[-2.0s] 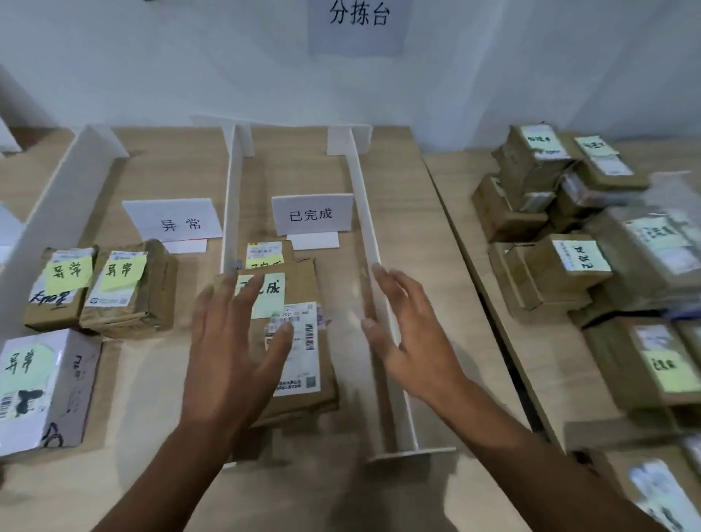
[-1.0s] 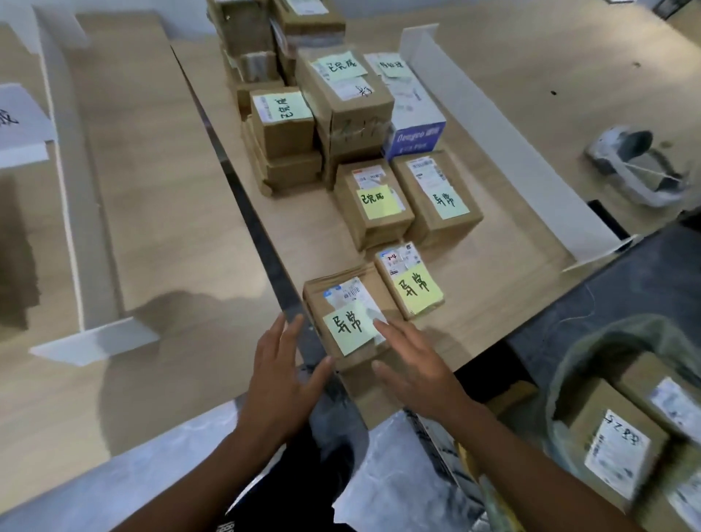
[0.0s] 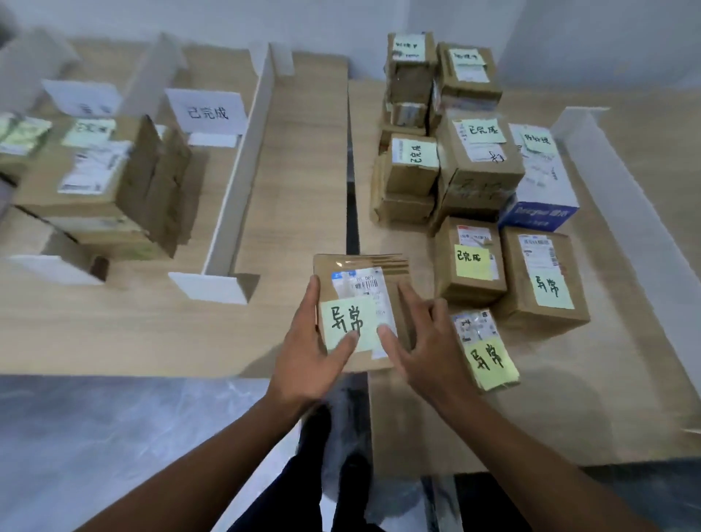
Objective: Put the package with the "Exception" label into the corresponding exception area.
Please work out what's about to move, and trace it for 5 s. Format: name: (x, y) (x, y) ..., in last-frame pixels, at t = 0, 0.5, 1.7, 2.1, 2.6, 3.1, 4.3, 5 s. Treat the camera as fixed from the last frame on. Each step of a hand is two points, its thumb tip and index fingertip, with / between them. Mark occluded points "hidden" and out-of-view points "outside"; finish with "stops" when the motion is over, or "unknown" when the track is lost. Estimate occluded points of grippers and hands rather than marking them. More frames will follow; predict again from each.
flat brown box with green Exception note: (361, 312) (24, 314) outside (15, 203) outside hidden hidden outside
small box with yellow Exception note: (484, 349) (484, 349) (484, 349) (484, 349) (484, 349) (484, 349) (467, 349) (352, 304)
left hand: (355, 333)/(312, 276) outside outside outside outside outside/(50, 209) (475, 360)/(447, 313) (354, 323)/(317, 248)
right hand: (382, 328)/(403, 280) (24, 340)/(23, 255) outside outside/(16, 174) outside (19, 315)/(72, 261) (493, 359)/(507, 325) (377, 317)/(393, 254)

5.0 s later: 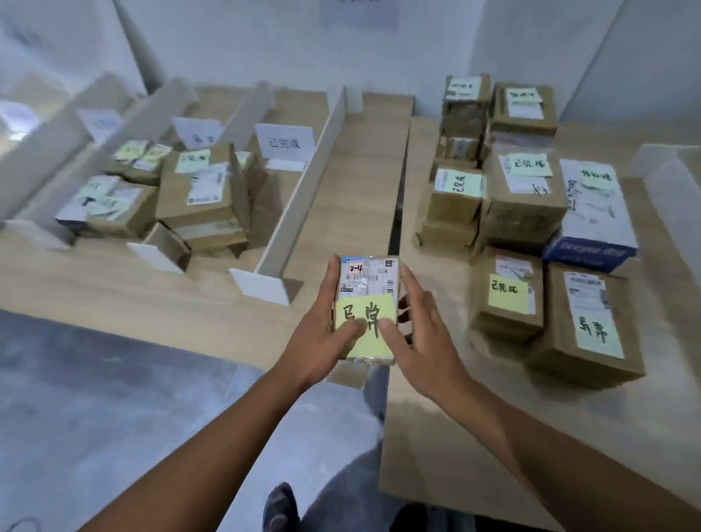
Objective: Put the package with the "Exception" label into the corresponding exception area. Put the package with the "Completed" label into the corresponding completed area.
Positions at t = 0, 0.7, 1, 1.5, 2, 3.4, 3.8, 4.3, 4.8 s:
small box with yellow Exception note: (367, 308) outside (62, 186) (152, 141) (198, 163) hidden hidden hidden hidden
brown box with yellow Completed note: (507, 294) (507, 294) (507, 294) (507, 294) (507, 294) (507, 294) (507, 294) (507, 287) (424, 273)
left hand: (360, 320)/(337, 252) outside (44, 183)/(41, 152) (138, 138)/(139, 118) (185, 166)/(185, 149) (413, 296)/(431, 251) (486, 296)/(480, 262) (511, 304)/(499, 273) (416, 283)/(398, 252)
right hand: (382, 319)/(405, 266) outside (61, 183)/(77, 148) (149, 140)/(162, 121) (193, 164)/(206, 151) (455, 376)/(514, 363) (507, 312)/(541, 298) (520, 300)/(539, 283) (431, 285)/(458, 253)

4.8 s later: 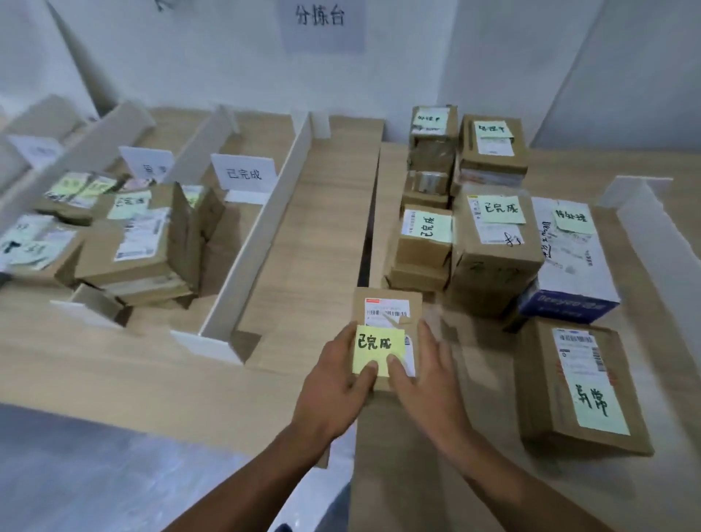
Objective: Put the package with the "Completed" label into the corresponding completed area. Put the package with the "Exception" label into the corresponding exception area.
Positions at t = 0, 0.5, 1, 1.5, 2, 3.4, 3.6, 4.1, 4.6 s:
brown box with yellow Completed note: (386, 338) (196, 303) (237, 225) (201, 224) (204, 180) (235, 202) stops
left hand: (372, 362)/(353, 320) (154, 322)/(138, 279) (209, 232)/(198, 201) (180, 230)/(169, 208) (189, 185)/(182, 163) (235, 157)/(240, 141) (276, 175)/(293, 147) (495, 335)/(486, 276) (581, 385)/(538, 330)
right hand: (392, 358)/(421, 318) (187, 315)/(212, 265) (234, 230)/(257, 197) (197, 231)/(220, 199) (196, 181)/(218, 157) (253, 166)/(277, 150) (317, 215)/(346, 192) (554, 360)/(594, 329) (619, 400)/(650, 373)

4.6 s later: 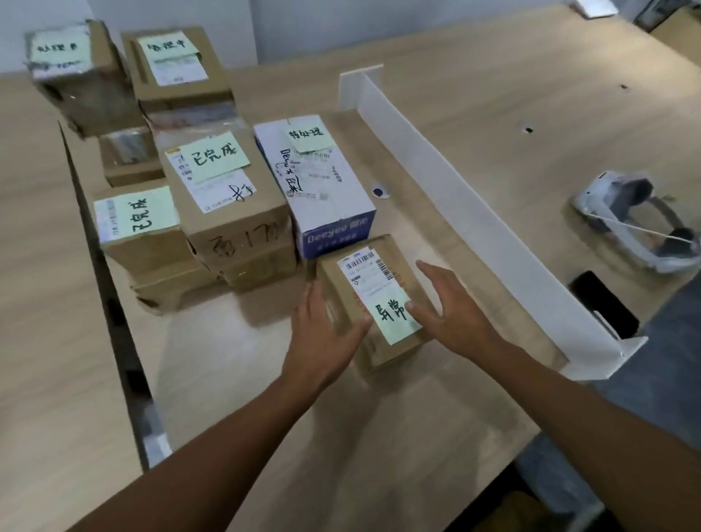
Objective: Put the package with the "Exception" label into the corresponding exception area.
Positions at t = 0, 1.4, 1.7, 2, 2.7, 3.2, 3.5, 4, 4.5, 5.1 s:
long brown box with green Exception note: (378, 301) hidden hidden hidden hidden hidden outside outside stops

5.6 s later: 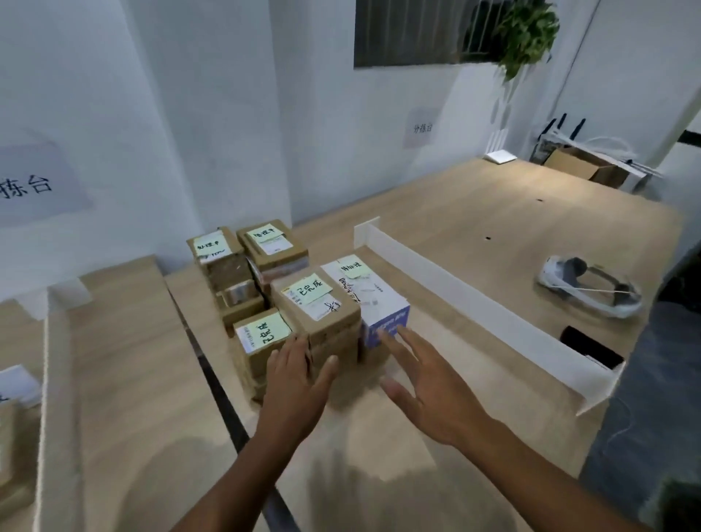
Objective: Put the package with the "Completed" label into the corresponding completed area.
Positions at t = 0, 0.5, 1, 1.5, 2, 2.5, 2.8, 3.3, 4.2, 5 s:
large taped box with green Completed note: (317, 305) (314, 305) (323, 297) (262, 392) outside outside outside outside hidden hidden
left hand: (333, 356)/(315, 333) (312, 305)/(284, 300) (328, 302)/(299, 290) (269, 428)/(201, 400) outside outside outside outside (241, 428)/(201, 383) (271, 355)/(239, 336)
right hand: (382, 375)/(384, 327) (338, 294)/(337, 272) (340, 292)/(340, 268) (293, 400)/(281, 341) outside outside outside outside (322, 421)/(327, 361) (266, 327)/(263, 306)

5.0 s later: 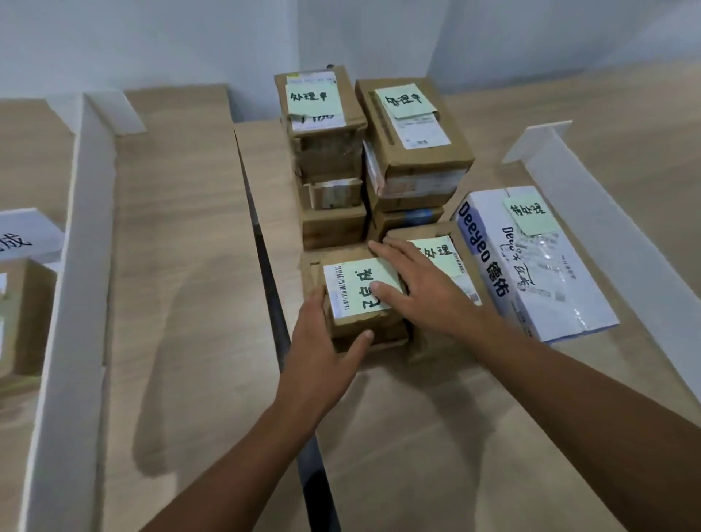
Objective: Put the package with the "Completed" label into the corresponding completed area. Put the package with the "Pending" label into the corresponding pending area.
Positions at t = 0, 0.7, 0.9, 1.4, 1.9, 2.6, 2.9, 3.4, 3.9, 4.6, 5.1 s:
small cube box with green Completed note: (359, 292) (394, 237) (415, 280) (320, 469) hidden outside outside (40, 292) (0, 297) stops
flat box with yellow Pending note: hidden (356, 311) (356, 311) (356, 311) (356, 311) (356, 311) (356, 311) (356, 311) (356, 311) (350, 299) (117, 286)
left hand: (370, 331)/(327, 279) (379, 334)/(332, 227) (417, 467)/(341, 342) unknown
right hand: (371, 281)/(373, 239) (454, 261)/(484, 144) (568, 409)/(682, 162) unknown

